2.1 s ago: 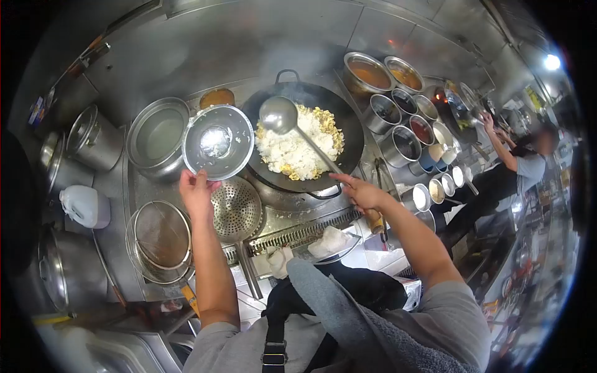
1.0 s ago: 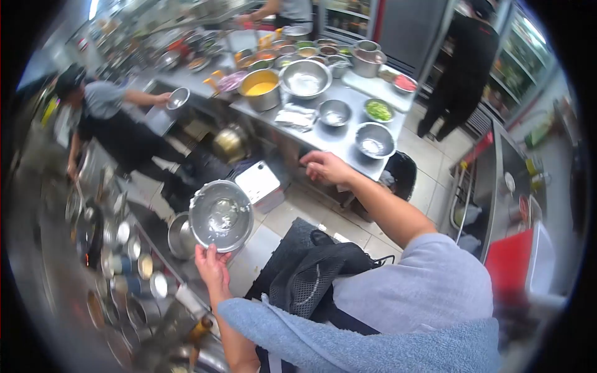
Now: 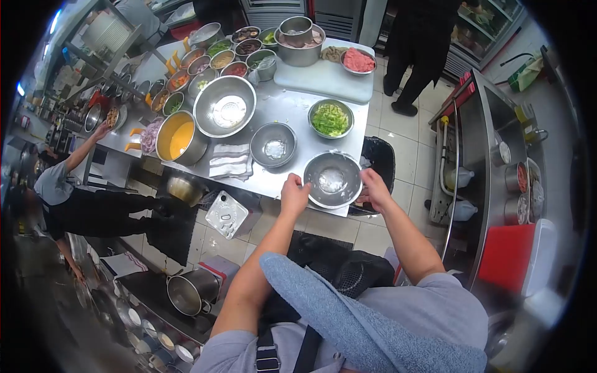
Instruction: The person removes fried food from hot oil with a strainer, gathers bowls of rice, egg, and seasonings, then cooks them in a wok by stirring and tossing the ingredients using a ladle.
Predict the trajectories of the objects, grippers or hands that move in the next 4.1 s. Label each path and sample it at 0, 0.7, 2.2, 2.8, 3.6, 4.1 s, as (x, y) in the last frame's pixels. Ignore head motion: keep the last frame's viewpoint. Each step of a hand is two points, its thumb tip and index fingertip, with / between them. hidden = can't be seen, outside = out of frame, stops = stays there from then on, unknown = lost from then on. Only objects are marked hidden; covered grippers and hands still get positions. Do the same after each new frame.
steel bowl with rice residue: (332, 180) (286, 78) (276, 99) stops
empty steel bowl: (333, 182) (286, 80) hidden hidden hidden hidden
squeeze bottle of dark sauce: hidden hidden (144, 351) (137, 354) outside outside
left hand: (304, 181)/(298, 181) (259, 198)/(258, 195) (139, 341)/(144, 358) (136, 347)/(136, 359) outside outside
right hand: (361, 169)/(357, 173) (301, 81)/(305, 81) (271, 281)/(270, 271) (209, 273)/(205, 265) (193, 264)/(194, 261) (191, 270)/(191, 268)

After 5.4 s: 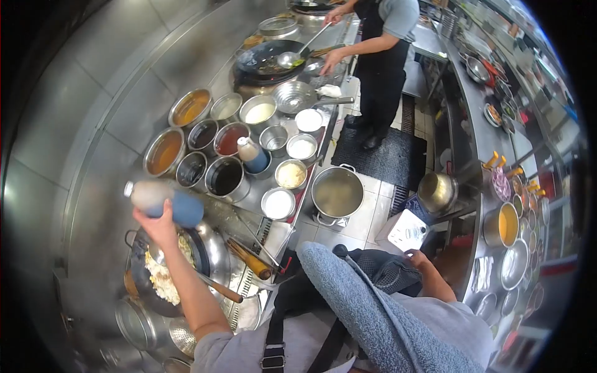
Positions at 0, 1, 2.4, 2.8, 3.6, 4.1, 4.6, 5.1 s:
steel ladle with wooden handle: (201, 278) (201, 278) (201, 278) (201, 278) hidden hidden (170, 278) (133, 272)
squeeze bottle of dark sauce: (166, 202) (269, 135) stops
small white cloth: (235, 348) (235, 348) (235, 348) (235, 348) (235, 348) (235, 348) (228, 349) (203, 325)
left hand: (167, 198)/(142, 196) (280, 135)/(262, 126) (145, 305)/(135, 302) (151, 303)/(145, 302) (191, 362)/(186, 356) (242, 355)/(232, 360) (228, 346)/(221, 347) (190, 326)/(199, 317)
right hand: (406, 257)/(405, 250) (422, 263)/(422, 257) outside (204, 356)/(202, 354) (362, 245)/(350, 240) (317, 251)/(303, 249) (166, 314)/(161, 307) (94, 295)/(99, 290)

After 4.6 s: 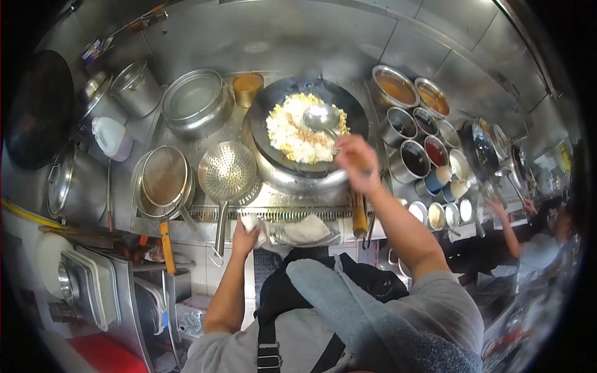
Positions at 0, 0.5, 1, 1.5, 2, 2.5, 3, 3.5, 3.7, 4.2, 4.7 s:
steel ladle with wooden handle: (340, 142) (325, 94) (380, 74) (347, 78) (334, 73) (319, 86) (345, 92) (391, 68) (338, 99) (339, 96) (362, 84)
small white cloth: (252, 227) (289, 194) (296, 208) (291, 187) (298, 172) (299, 173) (296, 172) (292, 212) (296, 179) (296, 193) (300, 173)
black two-handled wok: (309, 126) (309, 126) (307, 146) (307, 135) (309, 124) (307, 126) (309, 124) (301, 149) (306, 130) (310, 135) (310, 125)
left hand: (259, 225)/(248, 217) (279, 178)/(294, 184) (303, 199)/(305, 202) (296, 179)/(299, 178) (303, 166)/(302, 164) (302, 169)/(301, 166) (302, 163)/(304, 168) (298, 200)/(300, 200) (301, 170)/(304, 172) (300, 187)/(301, 188) (303, 164)/(305, 166)
right hand: (335, 158)/(344, 150) (312, 43)/(318, 52) outside/(400, 1) (337, 8)/(344, 17) (306, 16)/(317, 21) (298, 43)/(309, 55) (330, 47)/(339, 52) outside (341, 30)/(344, 42) (336, 35)/(337, 46) (355, 11)/(360, 26)

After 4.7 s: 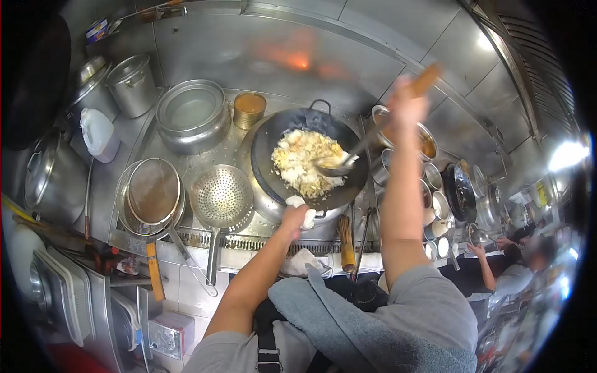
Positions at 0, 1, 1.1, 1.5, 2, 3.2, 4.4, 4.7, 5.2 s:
steel ladle with wooden handle: (375, 131) (403, 138) (355, 146) (383, 123) (341, 128) (361, 141) (361, 138) (377, 136) (345, 128)
small white cloth: (301, 210) (307, 211) (302, 209) (301, 209) (302, 210) (301, 230) (305, 206) (291, 231) (219, 288)
black two-handled wok: (310, 159) (328, 156) (325, 157) (320, 157) (310, 159) (318, 174) (309, 160) (316, 159) (316, 159)
left hand: (306, 202)/(308, 204) (312, 202)/(312, 203) (309, 202)/(308, 202) (304, 203)/(304, 202) (310, 204)/(311, 207) (306, 228)/(306, 224) (309, 201)/(302, 203) (295, 222)/(297, 222) (224, 283)/(220, 274)
right hand: (400, 71)/(399, 85) (401, 115)/(404, 125) (345, 130)/(349, 136) (379, 85)/(383, 95) (346, 92)/(348, 103) (375, 82)/(375, 94) (383, 88)/(384, 103) (385, 94)/(385, 101) (332, 92)/(339, 103)

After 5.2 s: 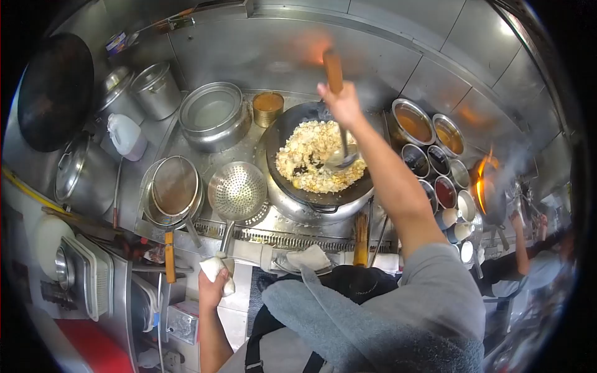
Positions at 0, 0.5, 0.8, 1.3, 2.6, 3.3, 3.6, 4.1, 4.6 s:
steel ladle with wooden handle: (340, 121) (335, 128) (338, 143) (366, 133) (406, 115) (362, 123) (370, 114) (354, 117) (346, 119)
small white cloth: (217, 273) (215, 280) (217, 271) (231, 256) (313, 205) stops
left hand: (222, 270)/(220, 261) (223, 276)/(221, 269) (223, 268)/(223, 265) (238, 250)/(237, 251) (318, 200)/(317, 199) (315, 200)/(314, 197) (316, 199)/(315, 196) (312, 202)/(308, 201) (316, 199)/(316, 201)
right hand: (322, 85)/(331, 96) (340, 101)/(343, 112) (343, 103)/(347, 115) (370, 82)/(375, 98) (425, 76)/(424, 88) (362, 107)/(370, 118) (374, 90)/(380, 102) (348, 79)/(352, 93) (352, 95)/(355, 101)

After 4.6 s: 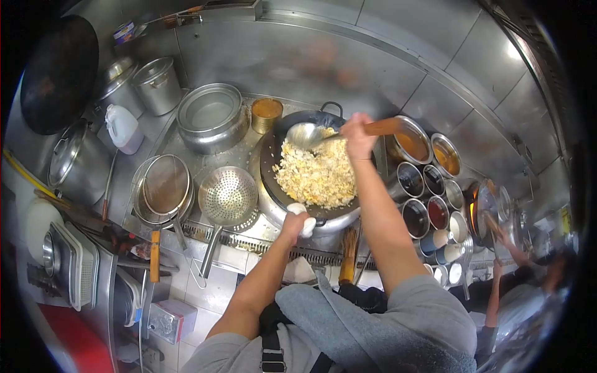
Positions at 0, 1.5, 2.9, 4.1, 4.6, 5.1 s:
steel ladle with wooden handle: (343, 134) (360, 140) (363, 128) (382, 151) (375, 155) (383, 128)
small white cloth: (302, 217) (288, 260) (209, 300) (281, 241) (303, 218) (303, 218)
black two-handled wok: (317, 165) (307, 193) (320, 167) stops
left hand: (306, 212)/(306, 213) (294, 253)/(293, 242) (218, 300)/(216, 290) (279, 222)/(289, 229) (309, 213)/(311, 214) (308, 211)/(308, 214)
right hand: (352, 110)/(354, 117) (385, 83)/(387, 95) (377, 99)/(378, 111) (394, 99)/(393, 115) (391, 118)/(390, 129) (386, 84)/(392, 94)

